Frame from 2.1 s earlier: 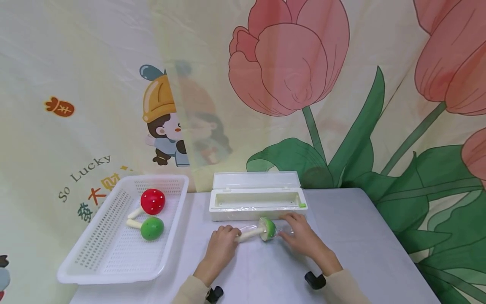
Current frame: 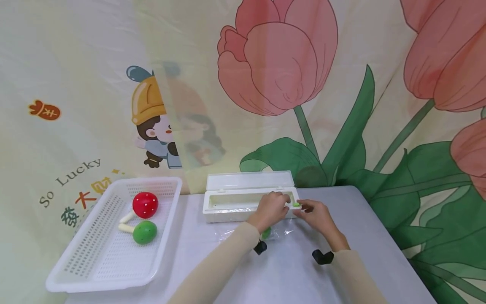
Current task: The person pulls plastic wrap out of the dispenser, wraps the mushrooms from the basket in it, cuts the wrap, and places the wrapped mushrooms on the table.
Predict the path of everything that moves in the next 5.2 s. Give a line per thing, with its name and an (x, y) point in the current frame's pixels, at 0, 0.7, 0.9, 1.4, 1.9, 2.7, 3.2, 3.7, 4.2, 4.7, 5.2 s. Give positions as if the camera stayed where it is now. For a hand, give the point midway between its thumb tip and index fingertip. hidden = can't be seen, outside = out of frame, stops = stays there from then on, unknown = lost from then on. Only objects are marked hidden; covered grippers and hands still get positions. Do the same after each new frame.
left hand: (287, 205) (290, 201) (292, 203) (294, 205) (290, 206) (288, 207) (279, 207) (267, 207) (242, 209) (219, 209) (201, 209)

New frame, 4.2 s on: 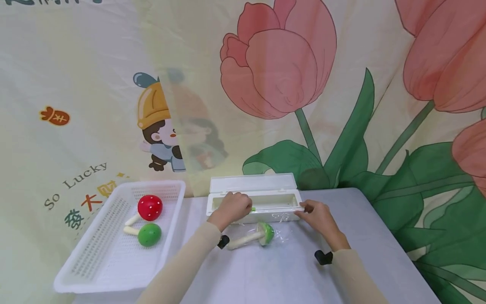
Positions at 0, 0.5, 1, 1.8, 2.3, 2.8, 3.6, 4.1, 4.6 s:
green-capped toy mushroom: (257, 236) (257, 236) (257, 236) (257, 236) (257, 236) (246, 239) (249, 253) (251, 271) (252, 264)
clear plastic wrap sheet: (259, 233) (259, 233) (259, 233) (259, 233) (259, 233) (248, 236) (244, 243) (249, 256) (245, 256)
left hand: (245, 210) (222, 211) (205, 211) (214, 211) (229, 230) (239, 246) (241, 261) (241, 276) (239, 267)
right hand: (297, 210) (297, 210) (296, 210) (297, 210) (284, 226) (269, 237) (266, 249) (267, 261) (267, 249)

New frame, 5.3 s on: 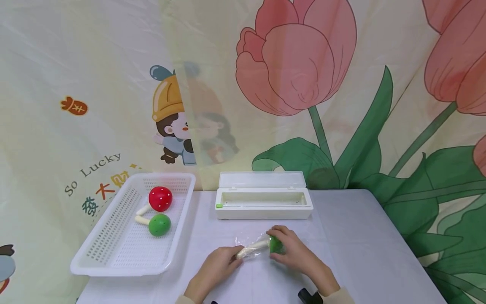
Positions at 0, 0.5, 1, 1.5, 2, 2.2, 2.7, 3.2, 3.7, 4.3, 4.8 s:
left hand: (242, 259) (229, 259) (225, 247) (237, 254) (238, 255) (237, 256) stops
right hand: (267, 245) (268, 244) (263, 238) (265, 238) (272, 235) (273, 241) (277, 244) (288, 243) (278, 246) stops

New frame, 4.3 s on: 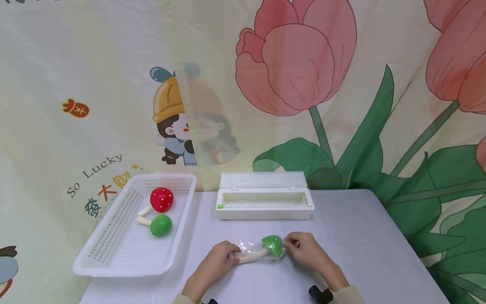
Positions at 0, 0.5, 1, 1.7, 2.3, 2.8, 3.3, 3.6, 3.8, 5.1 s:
green-capped toy mushroom: (264, 250) (264, 250) (264, 249) (281, 246) (306, 237) (316, 231) (321, 220) (324, 216) (327, 213) (334, 205)
clear plastic wrap sheet: (260, 249) (260, 250) (260, 248) (277, 245) (304, 236) (313, 230) (319, 219) (322, 216) (325, 213) (332, 206)
left hand: (239, 259) (239, 260) (233, 255) (254, 251) (281, 245) (292, 241) (302, 235) (305, 231) (308, 230) (323, 233)
right hand: (282, 245) (280, 244) (280, 244) (301, 244) (324, 234) (334, 226) (334, 212) (337, 209) (341, 208) (348, 201)

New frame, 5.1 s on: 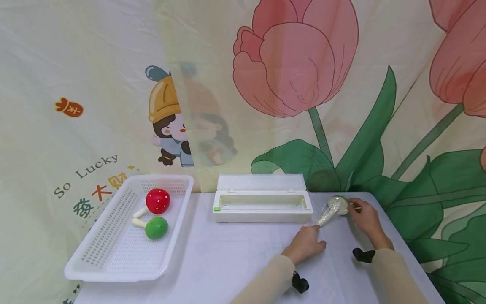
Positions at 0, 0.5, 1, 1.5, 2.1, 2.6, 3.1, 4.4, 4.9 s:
left hand: (321, 237) (319, 238) (294, 237) (261, 222) (233, 205) (228, 204) (224, 204) (228, 208) (228, 203)
right hand: (348, 205) (350, 208) (337, 211) (312, 207) (293, 205) (290, 208) (290, 209) (292, 207) (294, 203)

